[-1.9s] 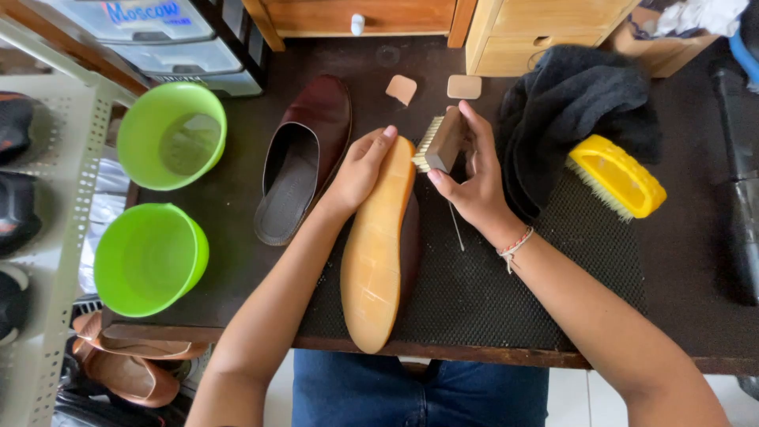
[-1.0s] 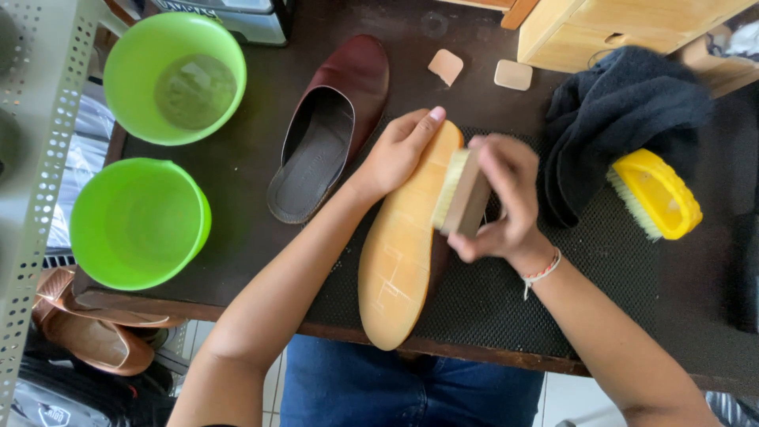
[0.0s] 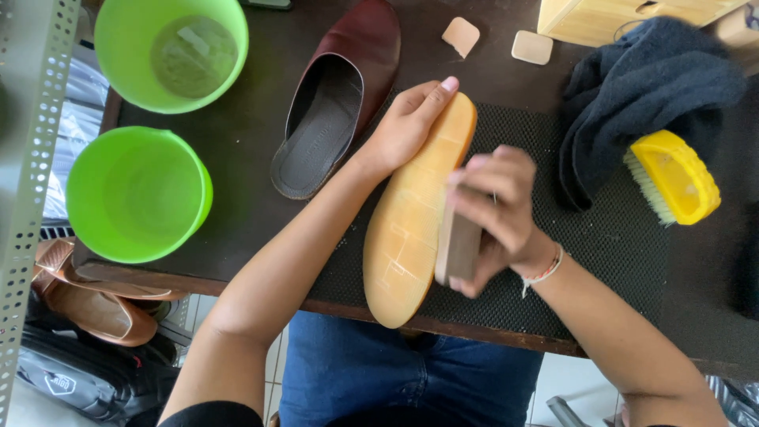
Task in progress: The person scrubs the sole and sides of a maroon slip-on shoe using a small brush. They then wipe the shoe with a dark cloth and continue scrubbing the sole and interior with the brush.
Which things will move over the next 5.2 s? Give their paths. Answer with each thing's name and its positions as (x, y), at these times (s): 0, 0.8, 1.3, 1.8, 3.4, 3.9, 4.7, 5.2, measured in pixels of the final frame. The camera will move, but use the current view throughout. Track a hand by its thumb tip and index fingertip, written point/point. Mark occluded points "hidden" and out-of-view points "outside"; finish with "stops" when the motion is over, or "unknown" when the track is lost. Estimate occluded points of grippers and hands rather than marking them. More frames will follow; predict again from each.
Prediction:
maroon slip-on shoe with tan sole: (415, 213) (420, 216) (428, 221) (442, 217) (448, 221) (446, 222) stops
small wooden brush: (460, 235) (502, 160) (504, 156) (514, 151) (508, 131) (516, 118) (506, 116) (507, 113)
left hand: (455, 82)/(434, 115) (458, 85)/(472, 106) (489, 141)/(496, 108) (486, 117)/(497, 112) (484, 126)/(505, 81) (484, 128)/(506, 80) (481, 129)/(496, 72) (480, 130)/(488, 72)
right hand: (464, 299)/(449, 194) (471, 215)/(534, 121) (487, 197)/(539, 117) (404, 127)/(436, 123) (513, 159)/(505, 107) (522, 129)/(505, 98) (516, 140)/(513, 91) (520, 122)/(512, 83)

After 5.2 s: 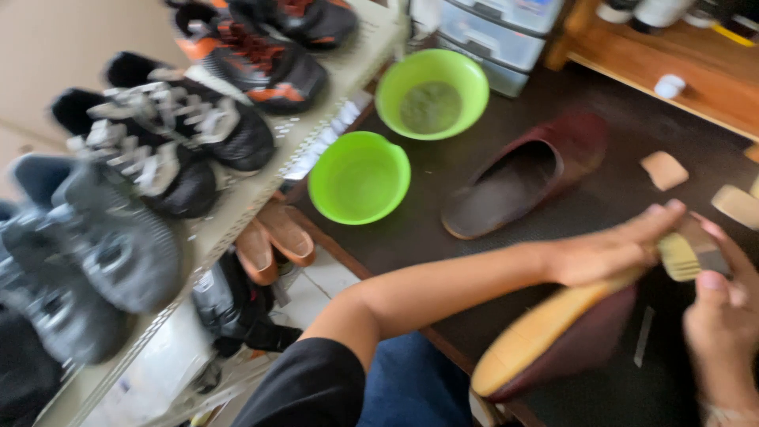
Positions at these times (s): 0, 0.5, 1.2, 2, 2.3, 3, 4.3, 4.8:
small wooden brush: (691, 251) (692, 242) (714, 259) (698, 271) (726, 292) (675, 269) (686, 255) (671, 265)
left hand: (650, 256)/(678, 210) (647, 257)/(679, 210) (641, 257)/(696, 218) (636, 246)/(672, 225) (634, 241)/(653, 229) (635, 213)/(649, 243) (635, 232)/(666, 218) (646, 219)/(686, 204)
right hand: (706, 265)/(707, 228) (687, 256)/(715, 225) (682, 275)/(739, 236) (654, 294)/(714, 244) (663, 324)/(734, 270) (627, 308)/(675, 254) (654, 281)/(697, 236) (644, 288)/(686, 240)

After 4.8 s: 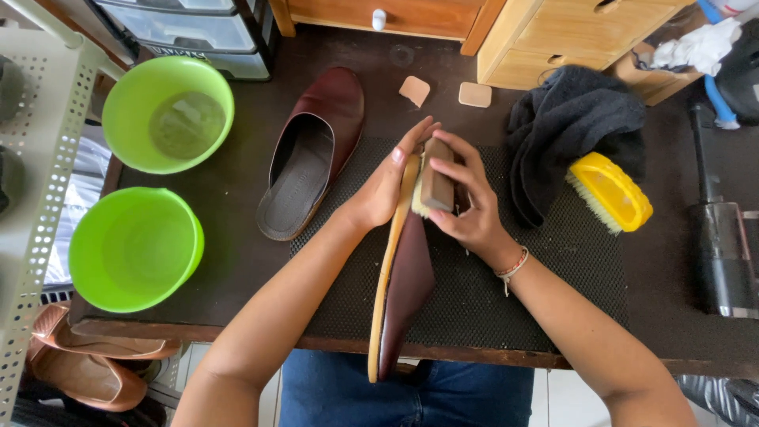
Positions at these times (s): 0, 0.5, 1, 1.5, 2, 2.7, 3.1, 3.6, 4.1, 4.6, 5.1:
maroon slip-on shoe with tan sole: (401, 263) (404, 270) (400, 268) (405, 272) (394, 266) (393, 274) (399, 269) (397, 273) (401, 282) (401, 281) (407, 266)
small wooden brush: (434, 178) (441, 153) (425, 203) (427, 196) (393, 305) (393, 212) (414, 164) (403, 203) (394, 247) (389, 275) (418, 178)
left hand: (401, 149)/(430, 117) (412, 156)/(433, 120) (414, 160)/(446, 141) (417, 166)/(445, 150) (409, 163)/(436, 161) (382, 143)/(442, 142) (387, 149)/(440, 131) (387, 152)/(433, 118) (420, 158)/(447, 178) (433, 167)/(429, 181) (398, 135)/(449, 132)
right hand: (427, 206)/(433, 152) (431, 175)/(449, 132) (411, 242)/(411, 191) (405, 242)/(403, 197) (394, 346)/(374, 304) (388, 251)/(375, 215) (405, 197)/(399, 160) (398, 227)/(389, 189) (391, 288)/(375, 246) (380, 328)/(366, 285) (408, 210)/(400, 170)

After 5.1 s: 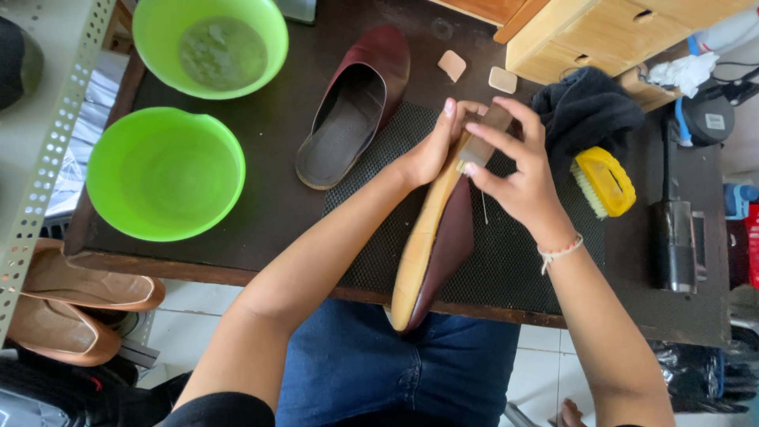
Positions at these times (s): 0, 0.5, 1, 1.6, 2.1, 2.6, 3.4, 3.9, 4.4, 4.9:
maroon slip-on shoe with tan sole: (436, 228) (435, 225) (436, 232) (470, 237) (474, 243) (477, 235) (433, 234) (416, 240) (417, 239) (412, 235)
small wooden brush: (484, 138) (488, 104) (511, 117) (520, 112) (519, 115) (520, 121) (527, 121) (508, 156) (509, 152) (506, 137)
left hand: (453, 100)/(491, 107) (460, 97)/(493, 87) (469, 140)/(492, 126) (484, 157)/(491, 115) (494, 156)/(510, 159) (482, 125)/(514, 147) (467, 104)/(462, 151) (474, 126)/(472, 151) (468, 129)/(467, 152) (463, 127)/(462, 151)
right hand: (466, 168)/(469, 128) (474, 125)/(482, 90) (519, 126)/(519, 92) (529, 120)/(526, 90) (525, 124)/(526, 91) (520, 131)/(525, 95) (524, 140)/(532, 99) (490, 198)/(511, 142) (498, 179)/(510, 130) (494, 164)/(504, 119)

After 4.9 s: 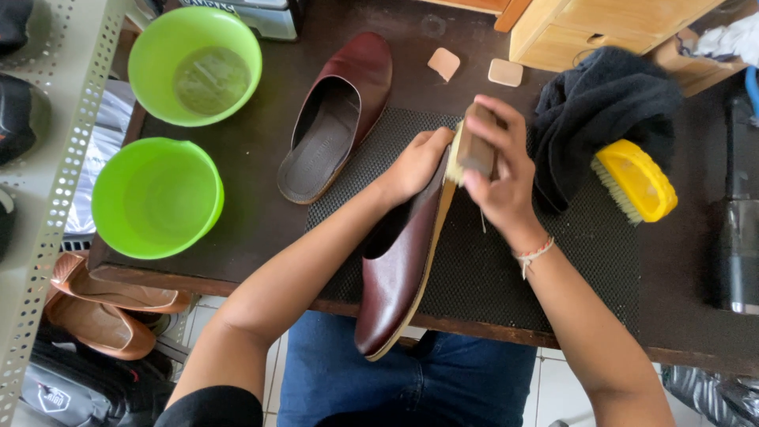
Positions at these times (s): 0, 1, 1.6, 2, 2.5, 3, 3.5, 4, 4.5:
small wooden brush: (472, 147) (471, 137) (469, 136) (480, 145) (474, 138) (473, 137) (479, 142) (476, 148) (458, 176)
left hand: (454, 133)/(456, 158) (447, 100)/(482, 122) (448, 98)/(478, 118) (450, 100)/(480, 114) (452, 102)/(475, 112) (459, 98)/(490, 107) (456, 100)/(487, 110) (438, 109)/(475, 123) (427, 107)/(470, 138)
right hand: (462, 177)/(468, 128) (486, 150)/(474, 113) (484, 143)/(469, 108) (501, 150)/(473, 111) (484, 144)/(472, 114) (492, 143)/(476, 111) (497, 151)/(474, 113) (466, 177)/(476, 130) (439, 221)/(451, 170)

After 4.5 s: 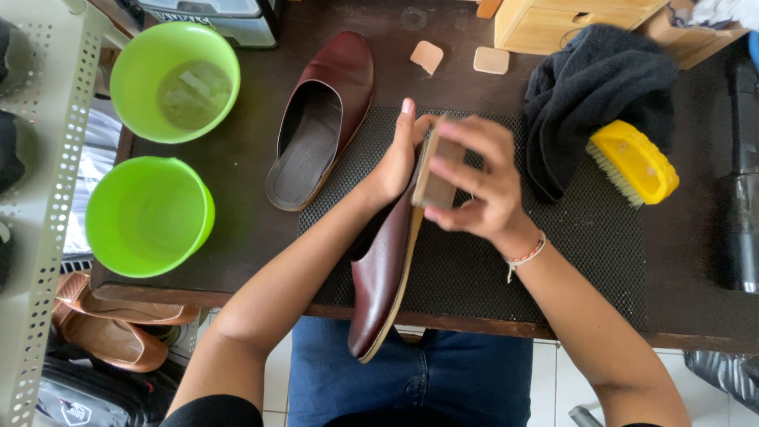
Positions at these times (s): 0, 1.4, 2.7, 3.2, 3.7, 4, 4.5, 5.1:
small wooden brush: (438, 171) (439, 147) (455, 137) (460, 131) (462, 132) stops
left hand: (408, 101)/(457, 128) (417, 107)/(466, 138) (418, 97)/(462, 108) (422, 106)/(457, 108) (415, 109)/(454, 112) (411, 114)/(446, 117) stops
right hand: (422, 218)/(429, 166) (436, 181)/(444, 131) (469, 147)/(454, 112) (475, 132)/(457, 104) (469, 131)/(455, 114) (473, 128)/(456, 114) (475, 127)/(461, 105) (485, 119)/(478, 102)

